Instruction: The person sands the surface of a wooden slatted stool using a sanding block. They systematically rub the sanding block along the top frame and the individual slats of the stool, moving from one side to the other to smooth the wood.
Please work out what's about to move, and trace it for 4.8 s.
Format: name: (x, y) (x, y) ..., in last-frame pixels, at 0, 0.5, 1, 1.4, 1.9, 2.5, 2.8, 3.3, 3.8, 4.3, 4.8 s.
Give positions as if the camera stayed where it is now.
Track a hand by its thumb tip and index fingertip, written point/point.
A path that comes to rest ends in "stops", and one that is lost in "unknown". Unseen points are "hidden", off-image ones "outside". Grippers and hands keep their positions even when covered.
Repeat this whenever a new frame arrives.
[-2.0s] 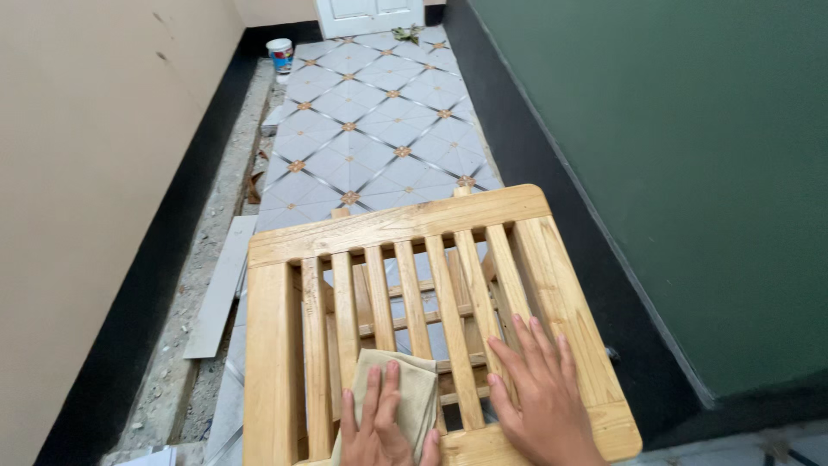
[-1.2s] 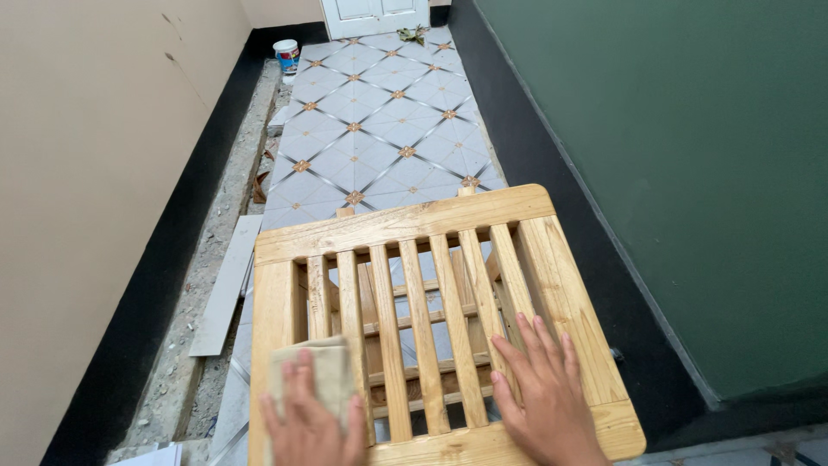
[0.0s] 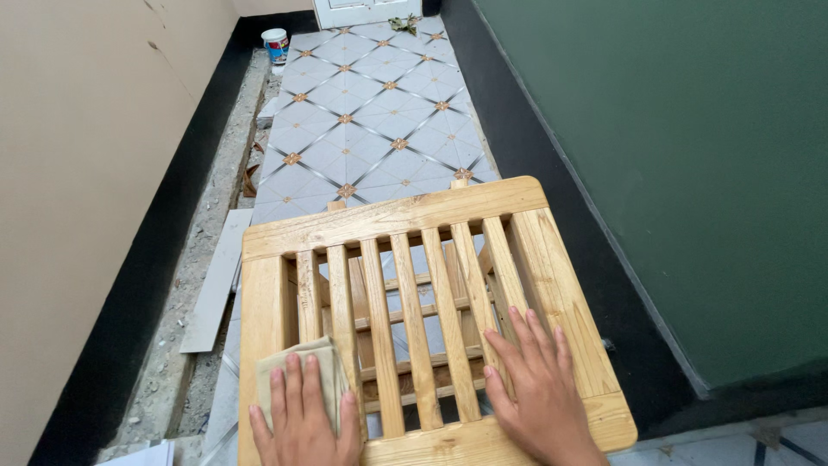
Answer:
folded beige sanding cloth: (303, 395) (370, 398) (371, 409) (352, 416) (288, 405) (357, 419) (389, 430) (383, 420) (290, 427) (304, 437) (284, 421)
left hand: (347, 397)/(305, 360) (411, 407)/(380, 356) (410, 428)/(385, 376) (389, 423)/(355, 369) (326, 398)/(288, 363) (395, 442)/(365, 387) (414, 450)/(390, 400) (412, 439)/(395, 388) (336, 430)/(296, 386) (354, 441)/(301, 406) (327, 427)/(287, 381)

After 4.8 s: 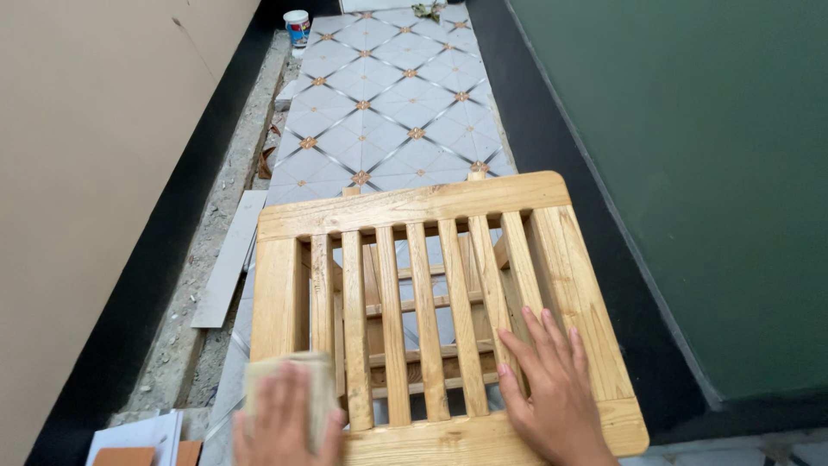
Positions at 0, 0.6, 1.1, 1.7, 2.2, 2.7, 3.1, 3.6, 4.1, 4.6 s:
folded beige sanding cloth: (292, 405) (380, 403) (295, 378) (283, 356) (364, 367) (283, 324) (271, 311) (375, 305) (299, 251) (294, 240)
left hand: (335, 414)/(297, 367) (421, 438)/(396, 374) (338, 368)/(301, 332) (326, 350)/(291, 314) (413, 393)/(402, 334) (320, 312)/(289, 276) (312, 292)/(277, 262) (391, 311)/(383, 266) (336, 247)/(306, 210) (335, 231)/(307, 199)

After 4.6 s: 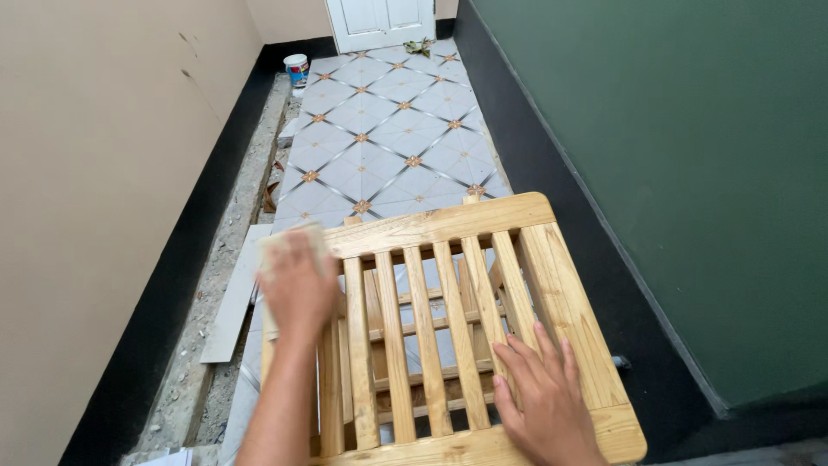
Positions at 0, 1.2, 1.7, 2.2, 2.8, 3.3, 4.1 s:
folded beige sanding cloth: (295, 265) (419, 283) (424, 257) (466, 321) (495, 334) (500, 250) (476, 241)
left hand: (334, 255)/(307, 226) (444, 296)/(440, 255) (454, 265)/(444, 229) (478, 321)/(469, 278) (422, 305)/(397, 272) (403, 307)/(392, 277) (391, 303)/(376, 273)
right hand: (501, 381)/(501, 345) (502, 379)/(502, 341) (511, 377)/(512, 334) (507, 373)/(510, 334) (490, 358)/(494, 315) (462, 250)/(473, 215) (443, 251)/(442, 220)

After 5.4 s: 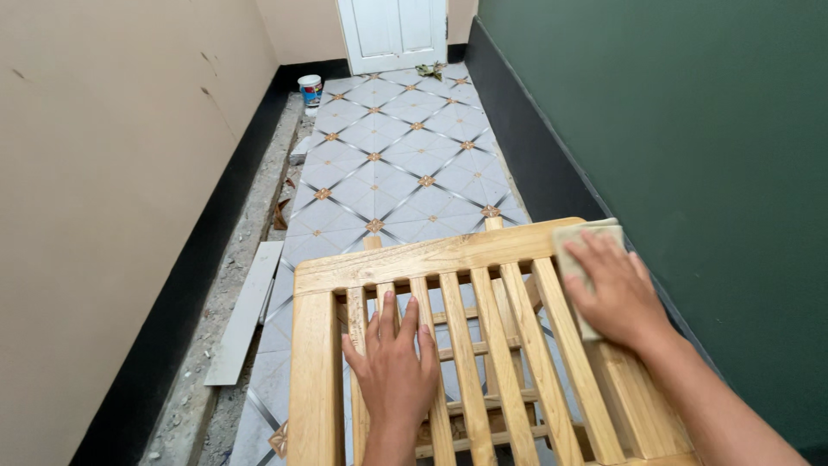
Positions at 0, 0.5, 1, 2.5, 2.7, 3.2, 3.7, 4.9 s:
folded beige sanding cloth: (598, 274) (566, 352) (573, 385) (552, 461) (604, 424) (550, 440) (572, 442) (564, 408)
right hand: (563, 285)/(557, 252) (548, 374)/(533, 323) (556, 419)/(543, 372) outside/(528, 453) (572, 452)/(569, 391) outside/(524, 427) outside/(533, 422) (543, 442)/(524, 392)

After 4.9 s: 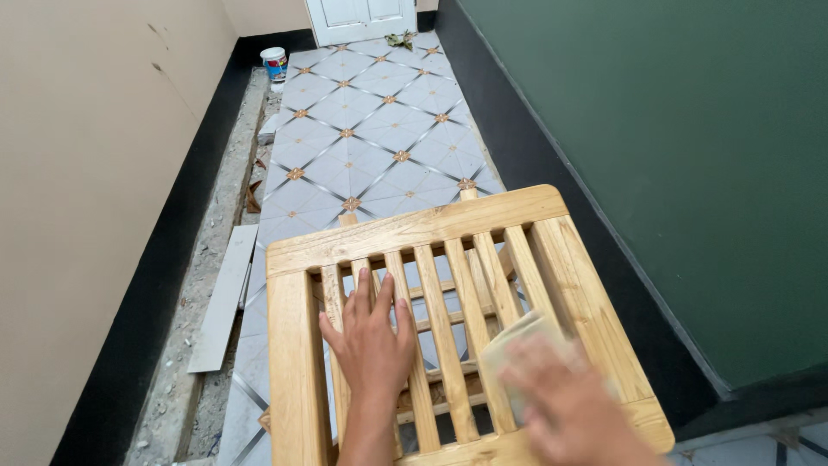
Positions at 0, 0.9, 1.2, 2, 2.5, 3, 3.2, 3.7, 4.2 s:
folded beige sanding cloth: (540, 369) (566, 298) (546, 307) (562, 284) (434, 233) (488, 398) (592, 365) (451, 222) (407, 362)
left hand: (399, 305)/(387, 277) (401, 306)/(390, 278) (399, 306)/(387, 277) (413, 312)/(387, 279) (397, 296)/(367, 270) (375, 298)/(354, 280) (374, 301)/(349, 282) (367, 297)/(348, 287) (323, 329)/(329, 309)
right hand: (520, 402)/(502, 357) (535, 320)/(529, 278) (517, 332)/(501, 285) (535, 311)/(523, 267) (401, 253)/(393, 212) (470, 456)/(444, 399) (564, 395)/(549, 341) (417, 233)/(413, 195) (384, 411)/(364, 359)

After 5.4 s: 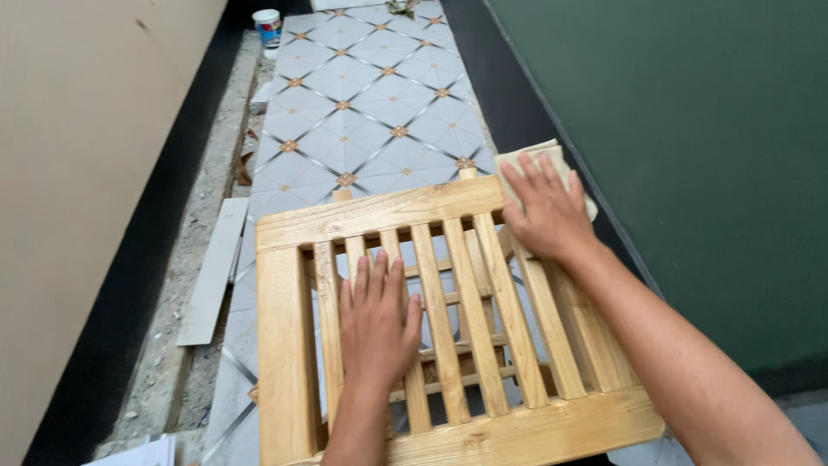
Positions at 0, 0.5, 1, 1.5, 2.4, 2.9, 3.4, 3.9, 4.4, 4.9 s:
folded beige sanding cloth: (543, 189) (580, 346) (600, 306) (504, 181) (508, 342) (517, 369) (517, 330) (504, 356) (497, 318) (484, 269)
left hand: (415, 295)/(396, 257) (410, 295)/(394, 259) (411, 297)/(397, 261) (408, 296)/(399, 263) (395, 292)/(394, 266) (396, 288)/(394, 265) (394, 294)/(389, 269) (397, 294)/(389, 267) (396, 295)/(391, 267) (392, 289)/(384, 258)
right hand: (512, 202)/(507, 162) (555, 386)/(540, 331) (569, 327)/(563, 275) (473, 192)/(470, 149) (484, 368)/(470, 313) (492, 413)/(471, 356) (486, 370)/(475, 309) (468, 387)/(456, 333) (467, 343)/(456, 289) (452, 307)/(449, 257)

